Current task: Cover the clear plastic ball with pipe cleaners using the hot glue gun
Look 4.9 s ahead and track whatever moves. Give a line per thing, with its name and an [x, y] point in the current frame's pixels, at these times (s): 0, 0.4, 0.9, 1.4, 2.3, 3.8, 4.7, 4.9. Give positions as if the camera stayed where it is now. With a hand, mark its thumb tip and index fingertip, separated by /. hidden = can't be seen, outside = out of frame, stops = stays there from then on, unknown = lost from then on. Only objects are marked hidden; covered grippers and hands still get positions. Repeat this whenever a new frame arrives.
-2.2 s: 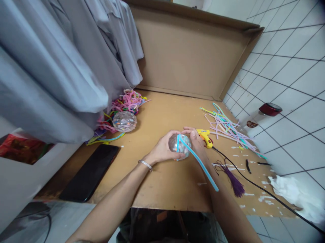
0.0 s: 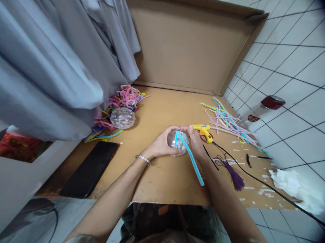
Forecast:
light blue pipe cleaner: [189, 150] [191, 151] [191, 149] [189, 147] [197, 134] [194, 136] stops
right hand: [191, 125]/[179, 131] [190, 125]/[179, 131] [190, 127]/[179, 131] [187, 129]/[183, 129] [183, 132]/[183, 133] stops

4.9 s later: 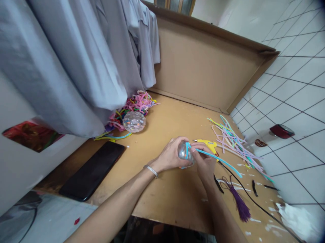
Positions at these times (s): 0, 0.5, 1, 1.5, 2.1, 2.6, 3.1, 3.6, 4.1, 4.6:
light blue pipe cleaner: [204, 153] [204, 153] [204, 155] [204, 156] [203, 159] [202, 159] [203, 158] [201, 154] [198, 157] [196, 154]
left hand: [190, 163]/[189, 142] [190, 162]/[188, 143] [190, 162]/[189, 144] [190, 161]/[189, 145] [188, 161]/[188, 144] [189, 161]/[190, 146] [188, 169]/[191, 146] [187, 164]/[190, 146] [188, 164]/[192, 147] [189, 162]/[189, 143]
right hand: [193, 148]/[192, 150] [192, 149]/[191, 151] [191, 149]/[190, 152] [191, 150]/[190, 152] [191, 151]/[189, 153] [190, 151]/[189, 152] [191, 150]/[190, 152] [192, 149]/[187, 145] [192, 152]/[188, 145] [195, 159]/[194, 151]

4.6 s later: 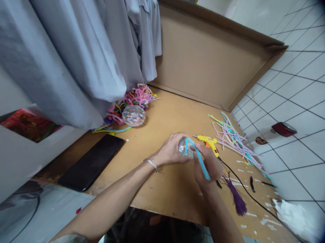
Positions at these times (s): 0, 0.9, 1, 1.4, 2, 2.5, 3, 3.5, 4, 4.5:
light blue pipe cleaner: [196, 149] [194, 153] [194, 154] [196, 154] [183, 159] [181, 152] [189, 164] [192, 162] [191, 164] [192, 165]
left hand: [188, 157]/[189, 139] [187, 159]/[187, 138] [186, 159]/[188, 139] [185, 160]/[189, 141] [186, 156]/[185, 137] [189, 161]/[188, 138] [190, 164]/[195, 145] [188, 164]/[194, 144] [186, 165]/[193, 143] [189, 165]/[197, 151]
right hand: [194, 154]/[195, 146] [194, 144]/[191, 140] [193, 145]/[187, 140] [190, 147]/[186, 146] [185, 157]/[184, 154] [200, 139]/[195, 134] [203, 137]/[192, 138] [201, 140]/[190, 142] [200, 139]/[189, 141] [215, 137]/[200, 137]

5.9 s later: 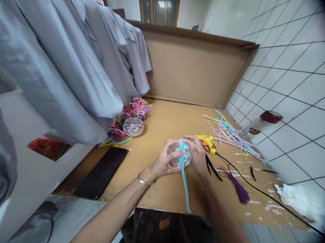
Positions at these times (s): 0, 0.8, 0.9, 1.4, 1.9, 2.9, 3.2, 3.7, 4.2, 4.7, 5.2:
clear plastic ball: [180, 154] [179, 151] [180, 152] [179, 155] [179, 154] [170, 142] [165, 138] [166, 139] [181, 155] [181, 155] [179, 152]
light blue pipe cleaner: [183, 169] [182, 166] [183, 168] [183, 169] [182, 169] [150, 132] [145, 132] [146, 132] [178, 175] [184, 171] [183, 169]
left hand: [183, 167]/[184, 153] [183, 165]/[183, 153] [183, 166]/[183, 153] [183, 167]/[184, 155] [183, 167]/[182, 153] [160, 141]/[168, 132] [153, 137]/[163, 131] [155, 137]/[166, 131] [183, 174]/[182, 150] [182, 170]/[185, 155] [181, 167]/[182, 153]
right hand: [190, 144]/[179, 142] [196, 142]/[185, 138] [194, 143]/[183, 140] [187, 146]/[180, 145] [192, 146]/[180, 143] [200, 141]/[186, 138] [189, 145]/[178, 142] [186, 146]/[177, 138] [199, 140]/[180, 142] [197, 140]/[182, 143] [198, 141]/[184, 138]

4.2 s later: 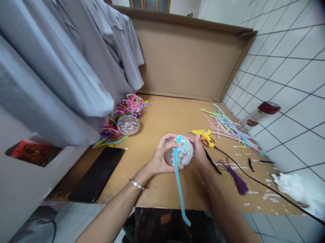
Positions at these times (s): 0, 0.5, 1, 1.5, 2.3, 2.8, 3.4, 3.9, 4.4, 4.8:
light blue pipe cleaner: [177, 172] [183, 167] [182, 165] [182, 163] [182, 162] [184, 164] [184, 165] [183, 163] stops
left hand: [182, 170]/[180, 147] [182, 167]/[184, 151] [180, 164]/[180, 149] [180, 163]/[180, 147] [181, 162]/[179, 145] [181, 160]/[182, 147] [181, 160]/[182, 147] [181, 160]/[181, 145] [180, 159]/[177, 139] [180, 159]/[179, 141]
right hand: [197, 135]/[178, 138] [195, 135]/[180, 139] [197, 136]/[182, 134] [186, 143]/[176, 141] [185, 141]/[176, 140] [186, 140]/[177, 139] [184, 141]/[176, 139] [189, 141]/[178, 141] [185, 142]/[176, 144] [188, 141]/[179, 144]

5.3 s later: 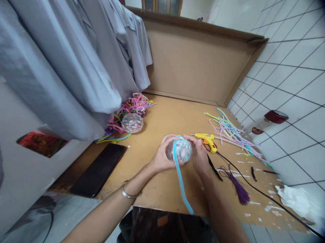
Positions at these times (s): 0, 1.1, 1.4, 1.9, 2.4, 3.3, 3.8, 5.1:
light blue pipe cleaner: [178, 167] [187, 171] [186, 171] [186, 167] [186, 167] [186, 161] [187, 158] [188, 155]
left hand: [183, 165]/[179, 141] [183, 165]/[189, 165] [184, 167]/[189, 160] [184, 164]/[185, 146] [184, 162]/[181, 140] [182, 160]/[179, 139] stops
right hand: [198, 140]/[183, 138] [191, 147]/[183, 141] [191, 146]/[183, 142] [189, 145]/[179, 143] [190, 144]/[179, 143] [189, 142]/[181, 137] [181, 146]/[176, 142] [186, 147]/[181, 140]

